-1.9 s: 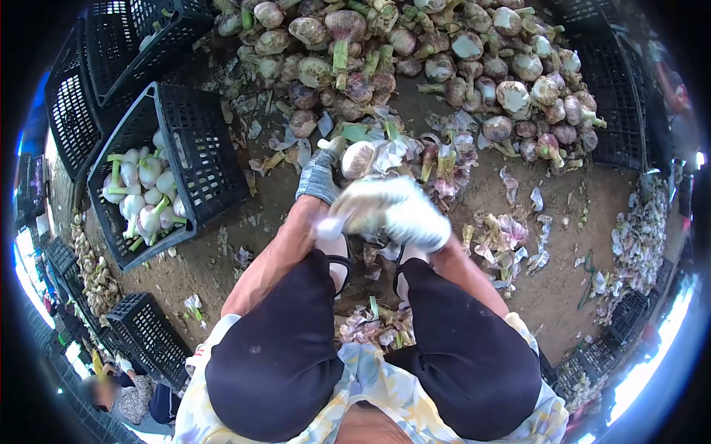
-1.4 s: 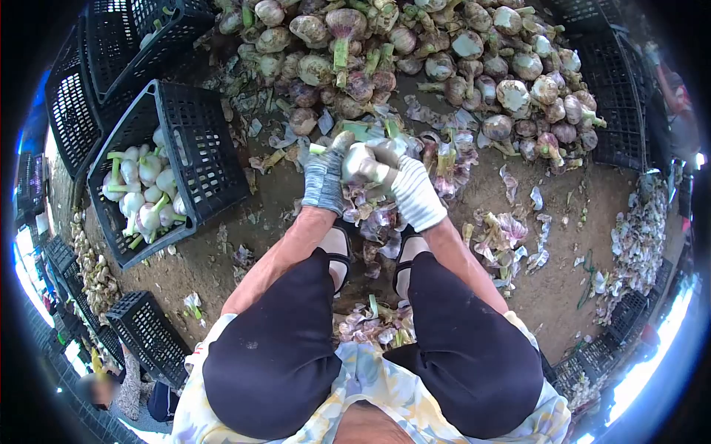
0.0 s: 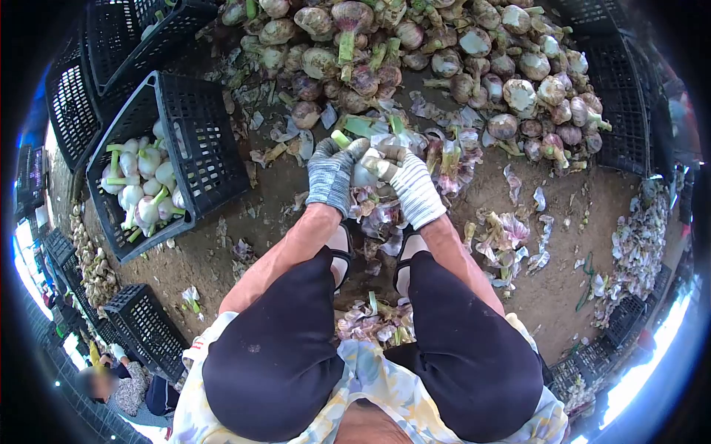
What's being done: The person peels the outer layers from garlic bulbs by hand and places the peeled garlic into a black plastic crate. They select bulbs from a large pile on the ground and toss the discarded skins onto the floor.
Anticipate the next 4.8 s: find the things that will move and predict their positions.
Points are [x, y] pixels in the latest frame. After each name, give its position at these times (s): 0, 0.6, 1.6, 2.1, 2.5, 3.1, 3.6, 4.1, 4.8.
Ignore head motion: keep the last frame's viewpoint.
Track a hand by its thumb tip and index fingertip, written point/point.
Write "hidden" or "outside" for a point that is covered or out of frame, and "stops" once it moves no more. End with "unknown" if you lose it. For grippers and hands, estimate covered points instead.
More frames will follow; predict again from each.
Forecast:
garlic bulb with green stalk: [366, 169] [362, 167] [360, 165] [355, 158] [148, 158] hidden hidden hidden hidden
purple-streaked garlic bulb: [462, 88] [462, 88] [462, 88] [462, 88] [453, 100] [442, 115] [387, 155] [374, 159] [367, 166]
left hand: [361, 141]/[355, 139] [359, 140]/[350, 141] [353, 142]/[357, 134] [343, 141]/[349, 135] [163, 139]/[142, 132] [366, 145]/[379, 150] [397, 169]/[381, 125] [367, 155]/[365, 130] [348, 122]/[370, 136]
right hand: [371, 162]/[376, 149] [373, 159]/[373, 148] [366, 194]/[372, 174] [385, 172]/[392, 149] [461, 86]/[464, 76] [443, 107]/[449, 102] [400, 136]/[392, 127] [394, 154]/[387, 152] [384, 173]/[379, 151]

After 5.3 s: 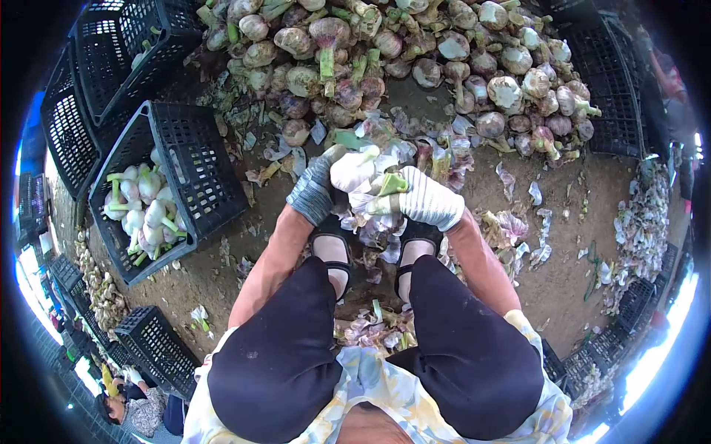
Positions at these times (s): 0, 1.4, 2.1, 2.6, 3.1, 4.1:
purple-streaked garlic bulb: [353, 172] [358, 171] [349, 176] [339, 161] [192, 165] hidden
large garlic bulb with green stalk: [491, 124] [491, 124] [491, 124] [491, 124] [491, 124] [463, 131]
left hand: [342, 146]/[360, 150] [351, 152]/[355, 150] [331, 158]/[341, 149] [314, 123]/[336, 127] [144, 162]/[157, 151] [375, 144]/[400, 158]
right hand: [375, 207]/[362, 191] [368, 199]/[369, 184] [387, 180]/[376, 177] [375, 178]/[367, 179] [394, 187]/[399, 181] [455, 139]/[465, 116]

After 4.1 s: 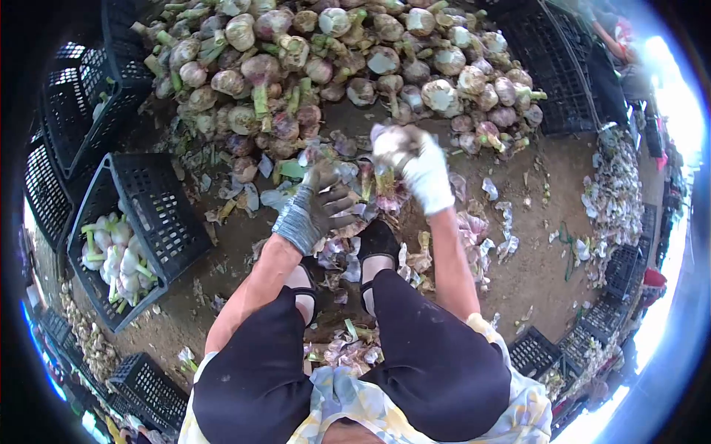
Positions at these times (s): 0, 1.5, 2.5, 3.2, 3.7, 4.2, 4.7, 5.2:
large garlic bulb with green stalk: [391, 144] [292, 203] [284, 216] [300, 203] [298, 211] [296, 208] [272, 210] [122, 247]
left hand: [311, 171]/[339, 180] [272, 177]/[297, 181] [260, 193]/[283, 194] [285, 180]/[285, 172] [272, 190]/[286, 184] [282, 186]/[288, 185] [246, 167]/[263, 189] [80, 244]/[85, 237]
right hand: [383, 154]/[392, 128] [319, 200]/[315, 187] [372, 197]/[366, 185] [323, 191]/[312, 183] [331, 204]/[318, 186] [312, 220]/[314, 212] [313, 218]/[301, 221] [308, 206]/[307, 193]

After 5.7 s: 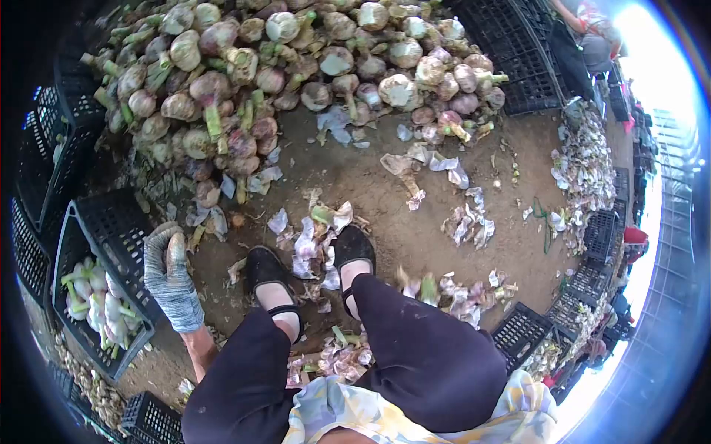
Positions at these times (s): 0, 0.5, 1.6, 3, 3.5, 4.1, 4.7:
small garlic bulb with green stalk: hidden hidden hidden [254, 163] [277, 161] [297, 169] [278, 169]
left hand: [175, 239]/[175, 230] [280, 299]/[277, 303] [255, 338]/[252, 336] [237, 147]/[249, 151] [261, 135]/[271, 150] [288, 142]/[289, 145] [258, 136]/[275, 155]
right hand: [414, 280]/[423, 263] [385, 290]/[386, 290] [440, 234]/[448, 226] [266, 155]/[262, 147] [294, 147]/[288, 146] [302, 147]/[299, 147] [301, 167]/[291, 156]

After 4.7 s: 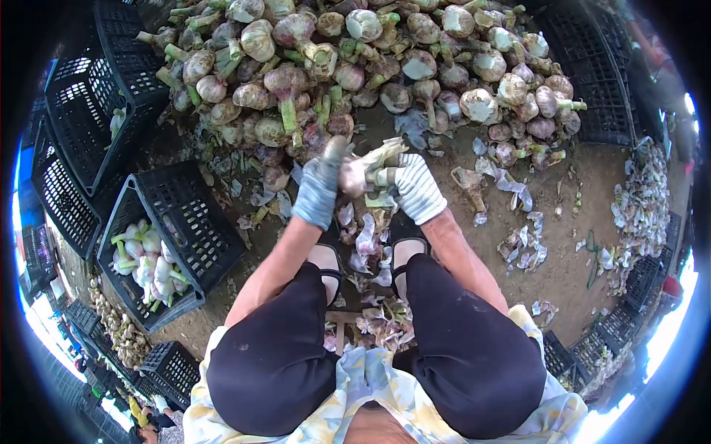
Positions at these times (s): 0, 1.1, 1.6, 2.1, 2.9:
small garlic bulb with green stalk: [353, 176] [353, 178] [342, 177] [350, 173] [321, 163]
left hand: [336, 141]/[351, 159] [359, 162]/[359, 157] [320, 153]/[347, 158] [335, 154]/[340, 150] [288, 136]/[319, 140]
right hand: [376, 179]/[367, 165] [378, 180]/[375, 169] [396, 173]/[400, 136] [378, 180]/[375, 170] [352, 231]/[355, 221]

